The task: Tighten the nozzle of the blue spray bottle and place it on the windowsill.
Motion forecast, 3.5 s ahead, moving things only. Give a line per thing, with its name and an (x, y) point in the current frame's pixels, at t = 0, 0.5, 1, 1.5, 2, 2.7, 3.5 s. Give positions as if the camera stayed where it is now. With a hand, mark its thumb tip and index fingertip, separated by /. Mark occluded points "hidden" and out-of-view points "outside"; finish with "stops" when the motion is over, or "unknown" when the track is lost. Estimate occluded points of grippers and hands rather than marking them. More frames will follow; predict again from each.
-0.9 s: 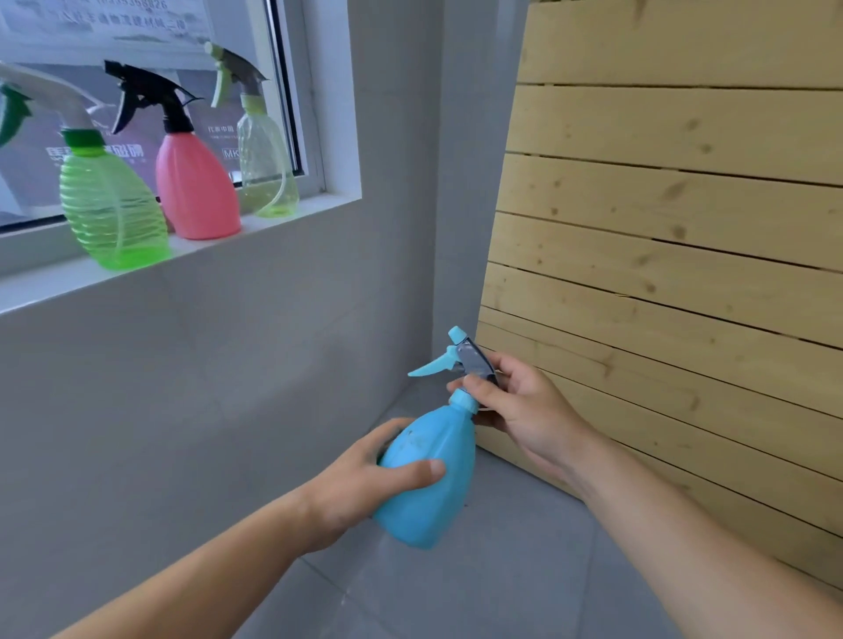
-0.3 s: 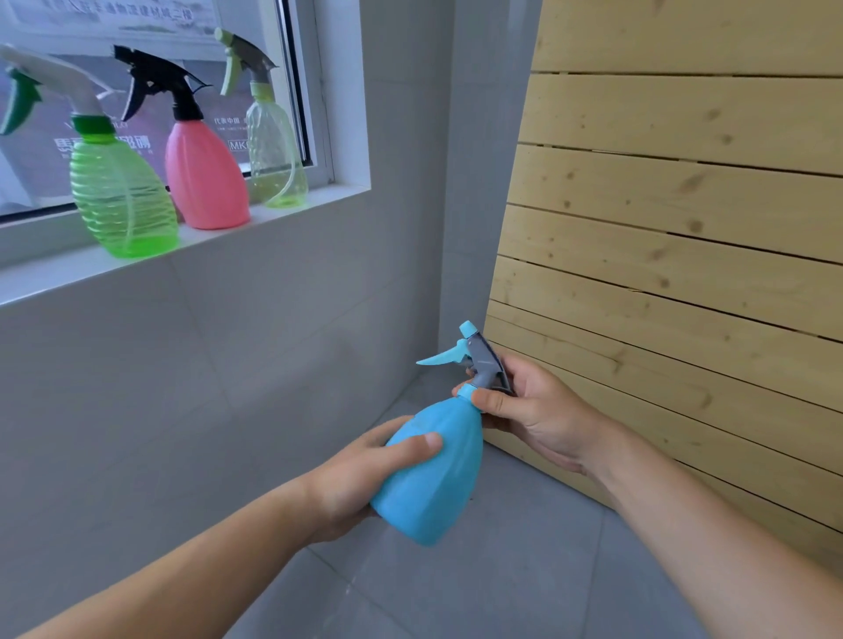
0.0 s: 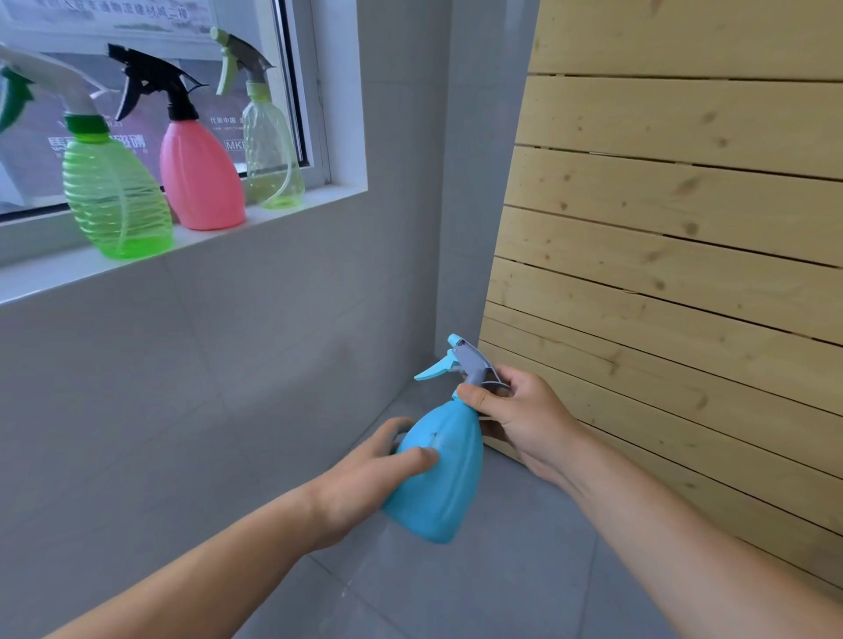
blue spray bottle: (441, 457) (436, 467) (437, 457) (439, 448) (309, 349) outside outside
left hand: (439, 459)/(440, 433) (454, 463)/(427, 445) (443, 453)/(452, 446) (452, 450)/(444, 425) (303, 355)/(306, 326) outside outside
right hand: (458, 388)/(456, 377) (447, 397)/(447, 392) (461, 374)/(447, 372) (460, 368)/(453, 366) (344, 380)/(345, 341) outside outside

